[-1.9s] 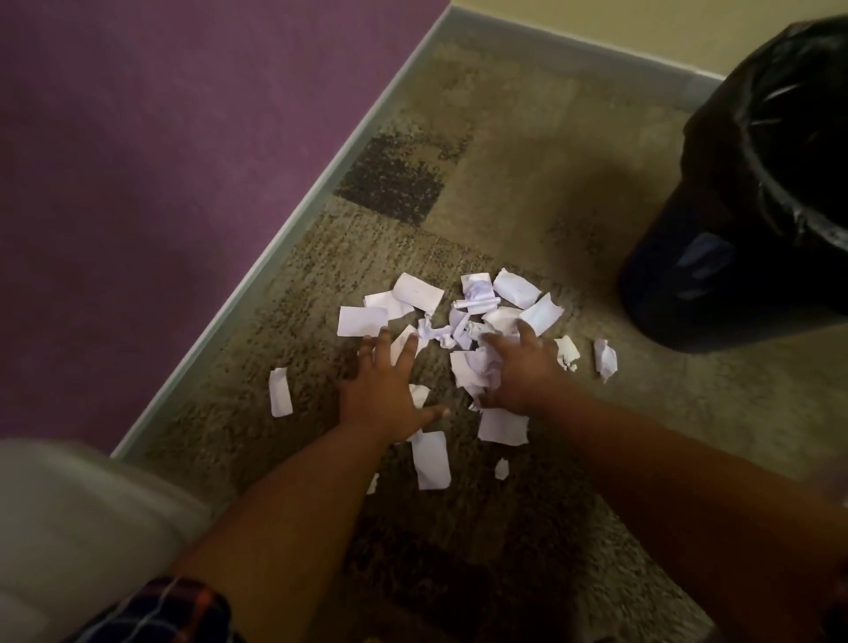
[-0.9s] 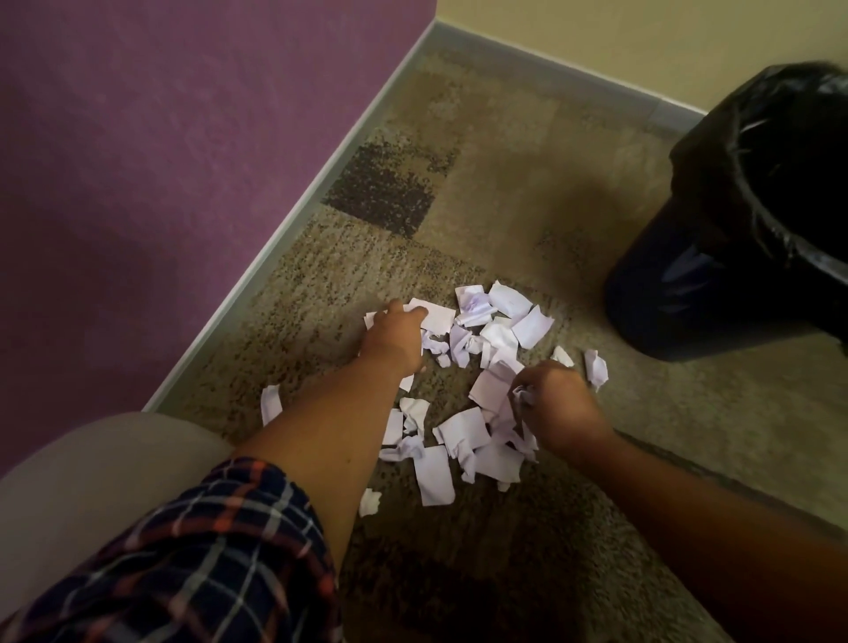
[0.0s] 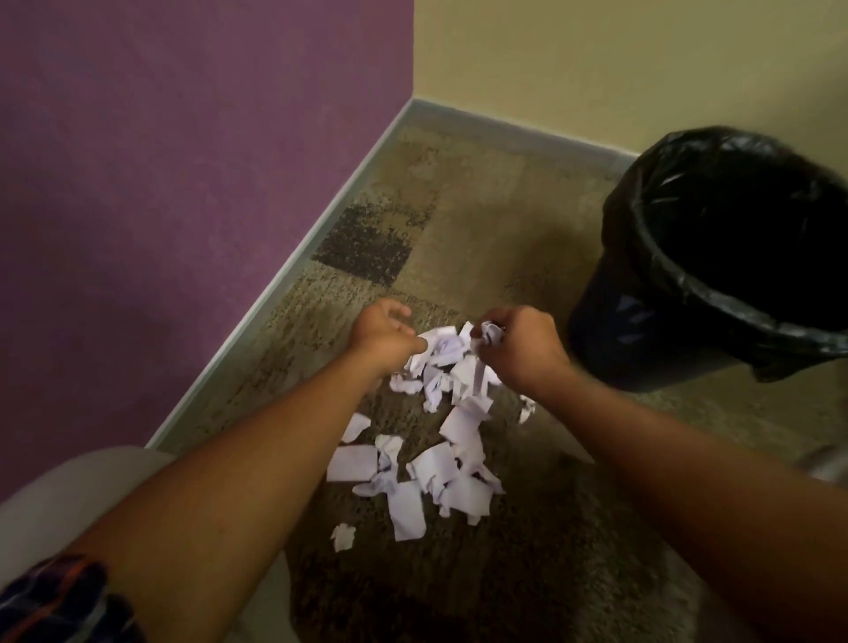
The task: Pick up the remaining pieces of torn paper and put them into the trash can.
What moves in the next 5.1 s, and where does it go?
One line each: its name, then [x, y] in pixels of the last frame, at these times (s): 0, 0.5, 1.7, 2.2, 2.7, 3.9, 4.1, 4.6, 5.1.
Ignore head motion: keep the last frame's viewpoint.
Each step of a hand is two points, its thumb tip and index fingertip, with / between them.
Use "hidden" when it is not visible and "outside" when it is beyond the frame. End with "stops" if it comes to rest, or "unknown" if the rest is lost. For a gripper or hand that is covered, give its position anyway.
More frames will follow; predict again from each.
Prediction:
bunch of torn white paper pieces: [453, 347] [693, 142] [439, 415] [439, 415] [433, 402] [423, 422] [439, 397] [489, 344] [548, 304]
left hand: [420, 346]/[412, 316] [701, 105]/[689, 70] [455, 375]/[449, 331] [377, 464]/[403, 381] [379, 424]/[405, 339] [373, 385]/[386, 384] [400, 380]/[406, 370] [428, 326]/[422, 306] [462, 285]/[471, 289]
right hand: [485, 339]/[476, 340] [817, 102]/[807, 88] [602, 258]/[594, 222] [472, 451]/[463, 355] [440, 500]/[412, 454] [429, 455]/[419, 454] [444, 413]/[438, 403] [523, 326]/[523, 312] [571, 281]/[576, 271]

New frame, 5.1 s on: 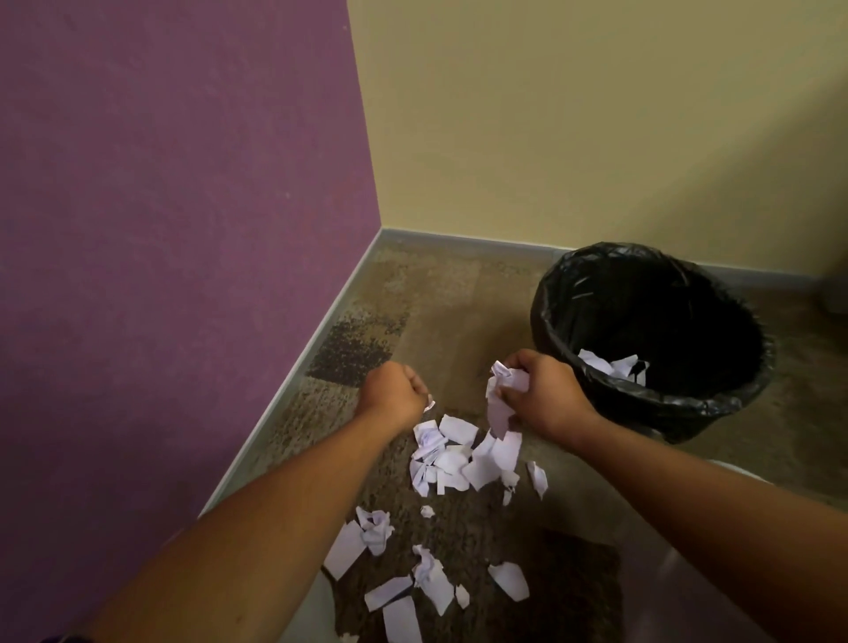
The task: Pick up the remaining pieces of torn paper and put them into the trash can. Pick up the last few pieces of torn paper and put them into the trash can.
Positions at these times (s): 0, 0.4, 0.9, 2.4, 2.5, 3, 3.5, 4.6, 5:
bunch of torn white paper pieces: [497, 398] [567, 313] [663, 281] [439, 456] [437, 452] [452, 450] [478, 463] [559, 297] [645, 290]
left hand: [420, 396]/[427, 399] [523, 301]/[523, 297] [623, 264]/[630, 264] [435, 488]/[418, 467] [429, 482]/[412, 453] [447, 491]/[436, 426] [435, 467]/[447, 432] [522, 305]/[520, 303] [626, 276]/[615, 294]
right hand: [500, 383]/[504, 375] [579, 300]/[587, 290] [702, 250]/[696, 266] [448, 490]/[443, 430] [452, 477]/[442, 435] [485, 461]/[468, 459] [523, 471]/[508, 467] [608, 288]/[598, 279] [693, 256]/[694, 254]

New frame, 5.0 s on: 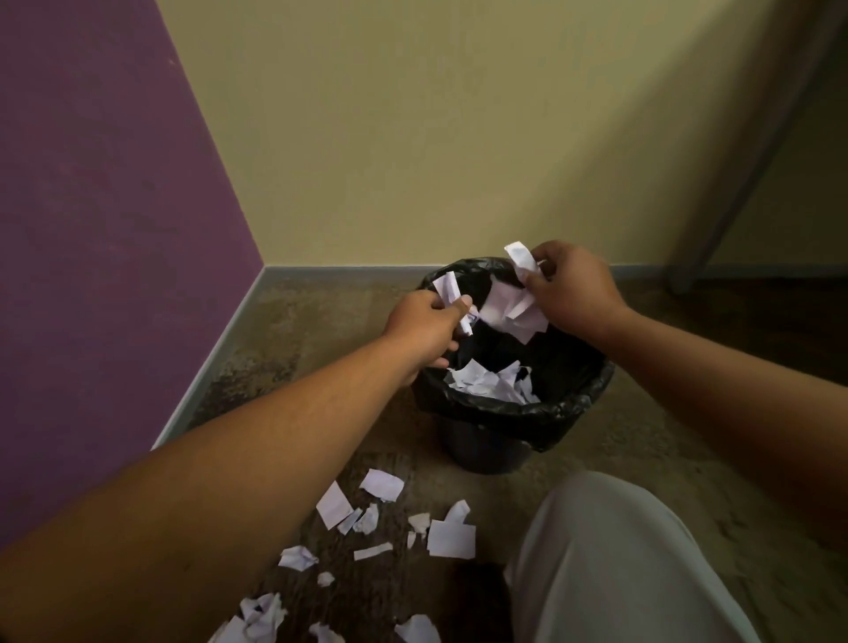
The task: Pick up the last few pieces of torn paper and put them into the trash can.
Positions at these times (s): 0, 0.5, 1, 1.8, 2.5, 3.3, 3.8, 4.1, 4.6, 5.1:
bunch of torn white paper pieces: [497, 302] [375, 567] [375, 567] [375, 567] [372, 624] outside [348, 566] [345, 494] [412, 345] [472, 294]
left hand: [464, 294]/[461, 312] [457, 306]/[454, 325] [355, 524]/[339, 518] outside/[259, 603] outside/[313, 599] outside/[311, 627] [302, 600]/[296, 554] [306, 516]/[291, 473] [390, 350]/[368, 309] [478, 287]/[454, 275]
right hand: [521, 266]/[525, 264] [508, 288]/[509, 279] [374, 537]/[365, 500] [418, 558]/[410, 544] outside/[375, 569] outside/[328, 618] [334, 576]/[328, 578] [342, 505]/[341, 509] [439, 325]/[437, 326] [531, 291]/[540, 288]

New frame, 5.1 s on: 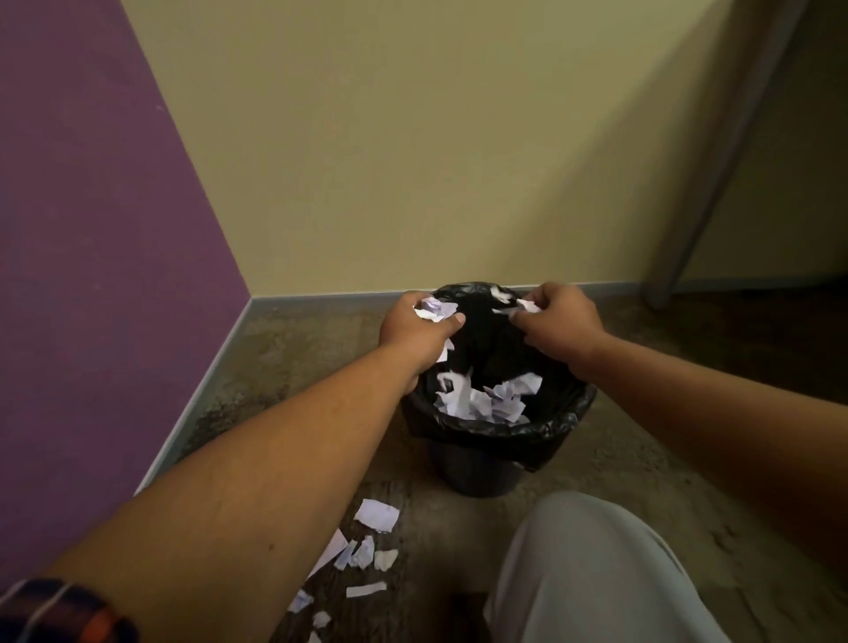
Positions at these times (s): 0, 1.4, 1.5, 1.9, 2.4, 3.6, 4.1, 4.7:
bunch of torn white paper pieces: [457, 318] [312, 589] [312, 589] [312, 589] [312, 589] [321, 568] [344, 570] [348, 515]
left hand: [461, 312]/[437, 301] outside outside outside outside [249, 625]/[246, 600] [313, 604]/[323, 596] [316, 535]/[307, 535]
right hand: [512, 314]/[521, 311] outside/[310, 625] outside/[318, 621] outside outside [338, 635]/[344, 547] [356, 597]/[351, 582] [349, 533]/[355, 530]

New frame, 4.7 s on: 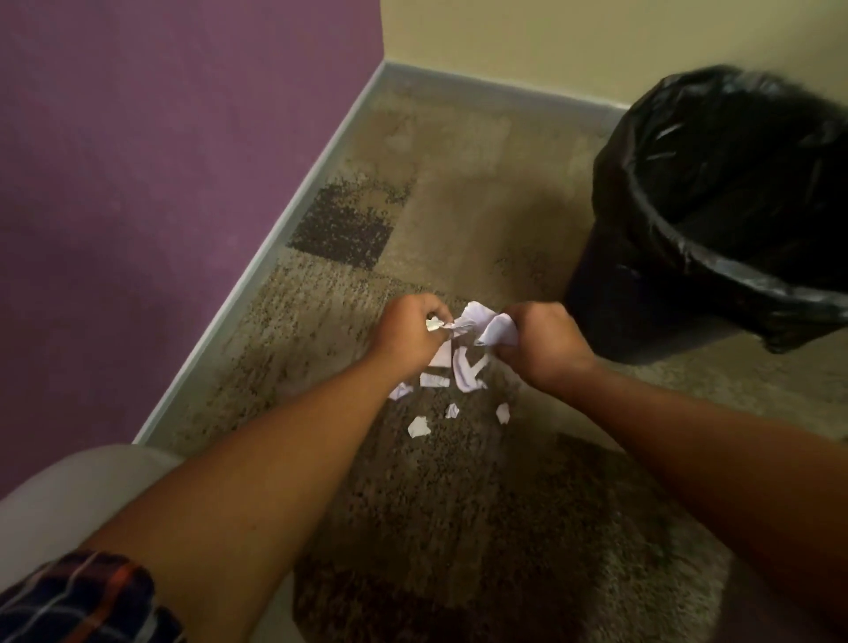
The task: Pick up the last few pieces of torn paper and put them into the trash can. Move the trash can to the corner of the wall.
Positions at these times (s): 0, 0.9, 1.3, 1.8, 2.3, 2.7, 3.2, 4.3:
bunch of torn white paper pieces: [474, 326] [741, 170] [448, 372] [448, 372] [430, 372] [452, 364] [483, 417] [471, 385]
left hand: [455, 332]/[450, 328] [773, 151]/[776, 134] [509, 242]/[495, 220] [411, 425]/[408, 368] [422, 428]/[422, 417] [415, 406]/[427, 405] [423, 398]/[439, 361] [430, 426]/[429, 417]
right hand: [495, 341]/[501, 341] [814, 137]/[845, 131] [709, 145]/[717, 145] [468, 379]/[474, 354] [438, 375]/[429, 356] [457, 354]/[463, 355] [506, 422]/[508, 409] [485, 382]/[488, 379]

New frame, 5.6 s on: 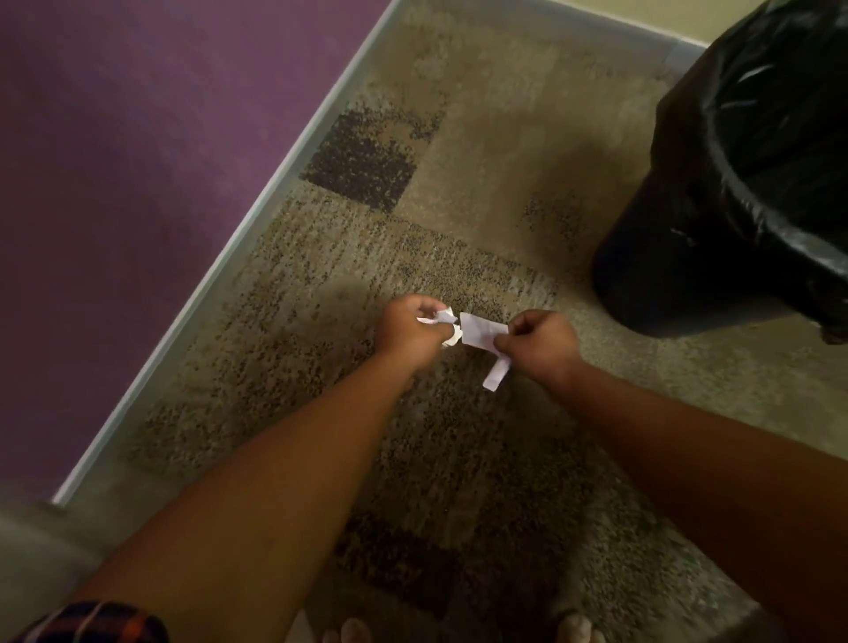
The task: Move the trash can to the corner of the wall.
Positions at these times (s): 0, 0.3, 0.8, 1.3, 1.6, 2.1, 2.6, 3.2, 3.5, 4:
trash can with black liner: [735, 179] [735, 179] [735, 179] [735, 179] [735, 179] [699, 109] outside outside outside outside
bunch of torn white paper pieces: [474, 335] [495, 313] outside outside outside [779, 28] outside outside outside outside
left hand: [449, 332]/[449, 314] [466, 312]/[455, 293] outside outside/[847, 117] [780, 236]/[728, 257] [722, 29]/[694, 43] outside outside outside outside
right hand: [498, 343]/[504, 346] [533, 326]/[541, 319] outside outside outside outside outside outside outside outside

